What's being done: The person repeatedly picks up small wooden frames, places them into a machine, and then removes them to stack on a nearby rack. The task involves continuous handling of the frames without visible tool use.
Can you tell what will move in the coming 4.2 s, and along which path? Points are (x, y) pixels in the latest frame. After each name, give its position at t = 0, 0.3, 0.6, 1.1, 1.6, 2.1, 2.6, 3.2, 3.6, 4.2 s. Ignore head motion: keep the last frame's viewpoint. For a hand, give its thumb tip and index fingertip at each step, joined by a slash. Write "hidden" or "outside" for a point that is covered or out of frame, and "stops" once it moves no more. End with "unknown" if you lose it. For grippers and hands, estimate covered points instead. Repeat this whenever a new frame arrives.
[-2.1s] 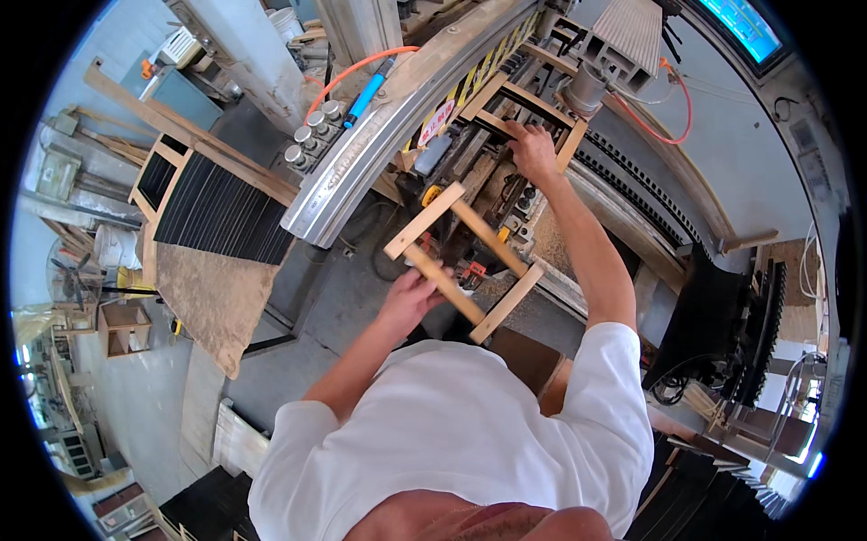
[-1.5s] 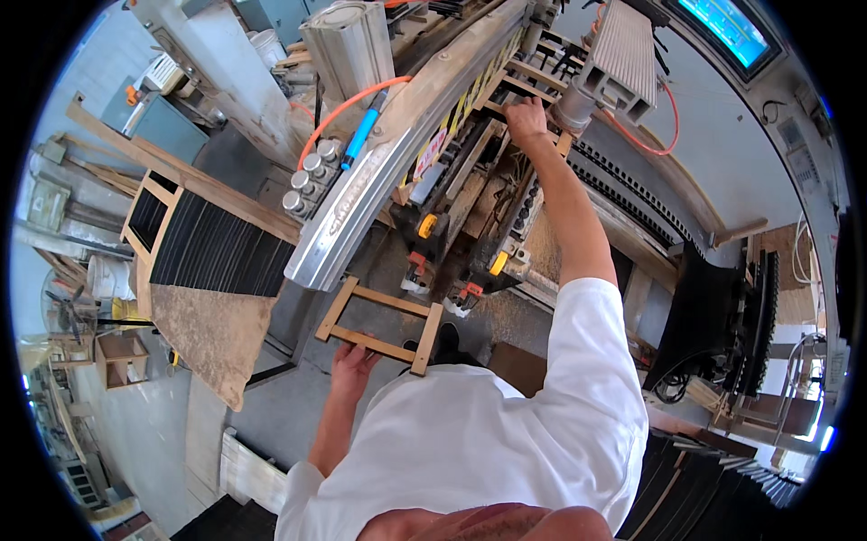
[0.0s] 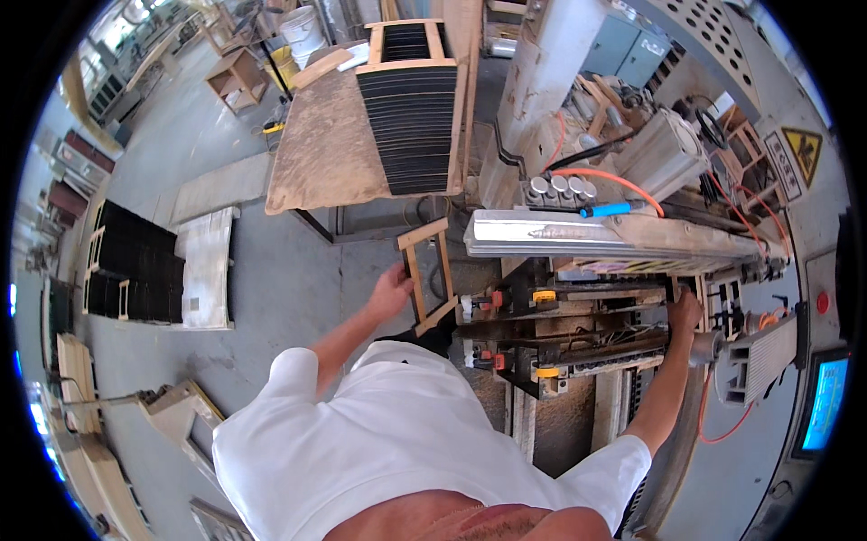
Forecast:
small wooden frame: (428, 277) (399, 221) (354, 74) (425, 47) (405, 38) stops
small wooden frame: (687, 300) (690, 297) (684, 300) (685, 310) (685, 310) (685, 310) (685, 310) (685, 303) (675, 310) (626, 316)
small wooden frame: hidden hidden hidden hidden hidden hidden hidden (585, 539) (622, 471) (642, 342)
left hand: (410, 280)/(413, 268) (369, 224)/(377, 213) (299, 78)/(314, 69) (384, 36)/(385, 39) (261, 299)/(259, 311) (220, 530)/outside (568, 387)/(574, 389) (674, 302)/(660, 310) (666, 309)/(659, 315) (601, 329)/(608, 331)
right hand: (673, 305)/(684, 289) (674, 303)/(684, 289) (680, 293)/(697, 285) (635, 351)/(648, 348) (641, 528)/(678, 523) unknown

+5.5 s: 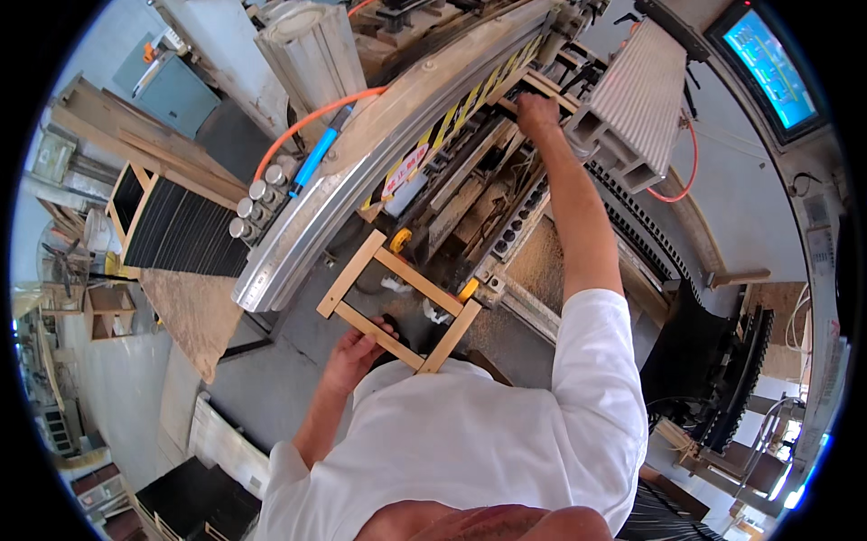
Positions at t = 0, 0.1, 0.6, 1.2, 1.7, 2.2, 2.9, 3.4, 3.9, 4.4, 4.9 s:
small wooden frame: (400, 302) (398, 310) (340, 331) (232, 334) (114, 225) (127, 199) (138, 172) (126, 194) stops
small wooden frame: (540, 103) (541, 99) (544, 100) (541, 103) (520, 113) (532, 122) (532, 122) (532, 122) (532, 122) (548, 114) (515, 163)
small wooden frame: hidden hidden hidden hidden hidden hidden hidden hidden hidden (574, 452) (571, 249)
left hand: (371, 335)/(381, 322) (371, 344)/(381, 330) (323, 351)/(328, 336) (223, 360)/(225, 344) (97, 252)/(103, 240) (103, 236)/(108, 229) (162, 168)/(155, 155) (150, 192)/(140, 176) (500, 218)/(504, 219) (535, 116)/(534, 131) (508, 175)/(511, 177)
right hand: (529, 111)/(524, 107) (533, 112)/(530, 108) (531, 111)/(530, 105) (530, 113)/(531, 105) (518, 120)/(526, 109) (517, 263)/(524, 255) unknown

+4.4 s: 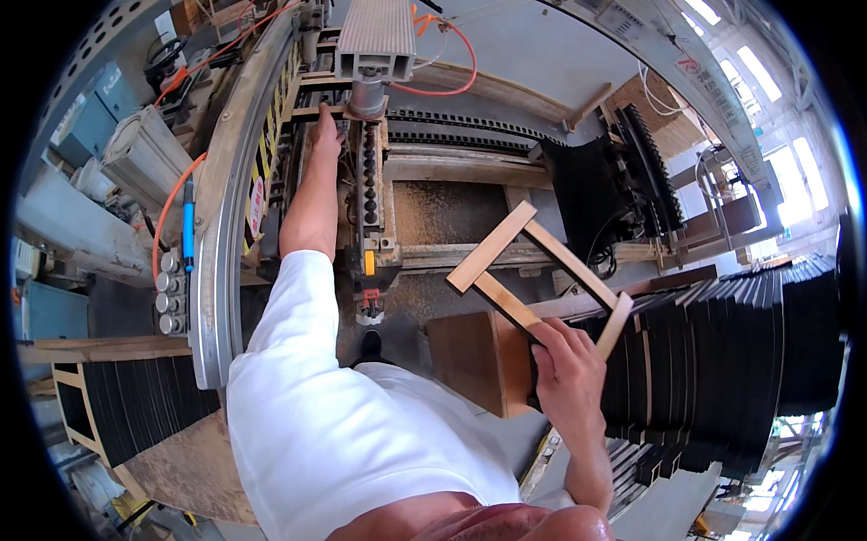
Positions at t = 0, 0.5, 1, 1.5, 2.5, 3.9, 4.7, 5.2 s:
small wooden frame: (329, 97) (329, 149) (321, 184) (334, 309) (327, 356) (80, 434) (75, 420) (75, 420)
small wooden frame: (540, 287) (413, 167) (342, 163) (321, 136) (323, 90) (306, 103) (324, 98) (324, 98)
left hand: (322, 107)/(330, 119) (331, 164)/(335, 165) (325, 207)/(328, 200) (323, 344)/(321, 329) (330, 390)/(327, 377) (90, 474)/(89, 464) (206, 416)/(214, 400) (385, 374)/(389, 366)
right hand: (545, 352)/(541, 329) (431, 213)/(419, 199) (353, 194)/(349, 180) (326, 155)/(319, 146) (322, 110)/(318, 104) (305, 139)/(302, 127) (552, 257)/(547, 209) (774, 362)/(779, 345)

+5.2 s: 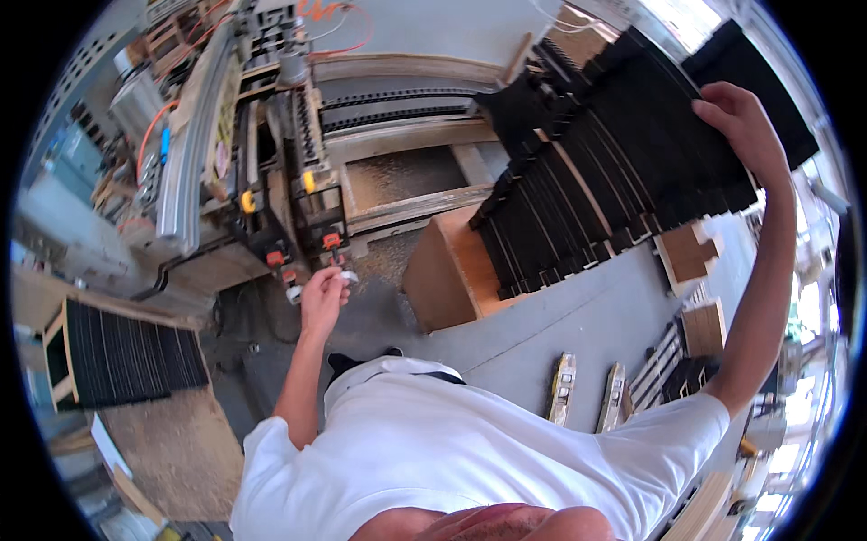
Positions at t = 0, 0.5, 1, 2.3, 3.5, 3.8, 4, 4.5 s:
small wooden frame: (266, 78) (266, 78) (266, 78) (279, 152) (270, 264) (280, 267) (285, 269) (274, 285)
small wooden frame: (704, 111) (639, 9) (460, 124) (280, 121) (259, 85) stops
left hand: (338, 276)/(342, 271) (325, 247)/(328, 244) (263, 107)/(272, 114) (277, 167)/(279, 164) (276, 302)/(275, 297) (284, 303)/(284, 300) (286, 303)/(286, 298) (279, 315)/(277, 312)
right hand: (698, 105)/(702, 101) (682, 75)/(671, 45) (471, 187)/(448, 154) (290, 137)/(277, 130) (262, 91)/(259, 90) stops

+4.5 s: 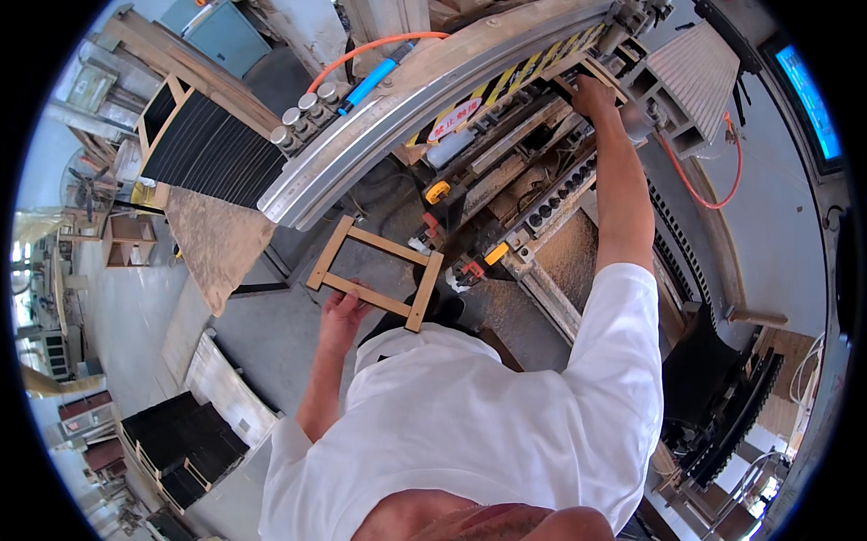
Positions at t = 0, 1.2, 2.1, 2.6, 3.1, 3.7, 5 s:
small wooden frame: (375, 273) (152, 120) (166, 95) (169, 91) (153, 115) stops
small wooden frame: (588, 85) (567, 91) (590, 111) (590, 111) (590, 111) (590, 111) (537, 158)
small wooden frame: hidden hidden hidden hidden outside (495, 423) (565, 159)
left hand: (353, 291)/(358, 283) (123, 145)/(130, 139) (183, 107)/(182, 103) (193, 87)/(190, 81) (290, 237)/(299, 223) (563, 133)/(556, 143) (518, 167)/(524, 164)
right hand: (581, 95)/(582, 86) (549, 114)/(558, 99) outside unknown

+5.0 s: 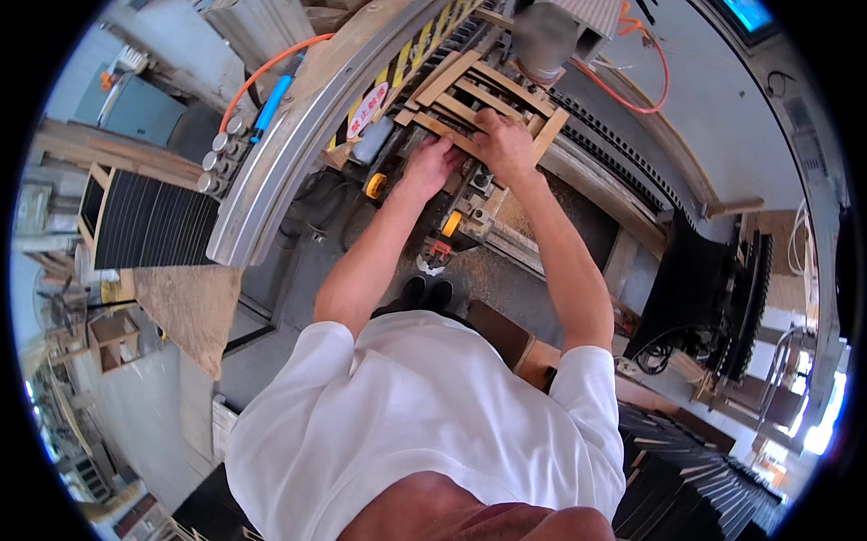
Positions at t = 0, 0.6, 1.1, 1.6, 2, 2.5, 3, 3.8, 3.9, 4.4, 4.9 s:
small wooden frame: (461, 119) (363, 262) (323, 275) (352, 269) (357, 264) (362, 269) (347, 274) (204, 321) (158, 320) (96, 200) (90, 205)
small wooden frame: (492, 114) (486, 60) (497, 35) (493, 36) (488, 37) (479, 41) (498, 36) (488, 43) (491, 44) (376, 73) (376, 73)
left hand: (449, 136)/(454, 132) (338, 289)/(347, 275) (309, 300)/(315, 291) (332, 288)/(339, 283) (336, 280)/(343, 274) (344, 283)/(349, 277) (333, 293)/(338, 289) (202, 346)/(202, 331) (157, 351)/(158, 332) (77, 233)/(85, 226) (97, 284)/(103, 267)
right hand: (480, 135)/(482, 120) (487, 77)/(486, 69) (503, 55)/(499, 52) (498, 55)/(495, 51) (497, 55)/(495, 51) (477, 52)/(480, 50) (494, 56)/(491, 50) (503, 55)/(497, 41) (504, 55)/(500, 40) (465, 89)/(468, 83) (462, 246)/(467, 232)

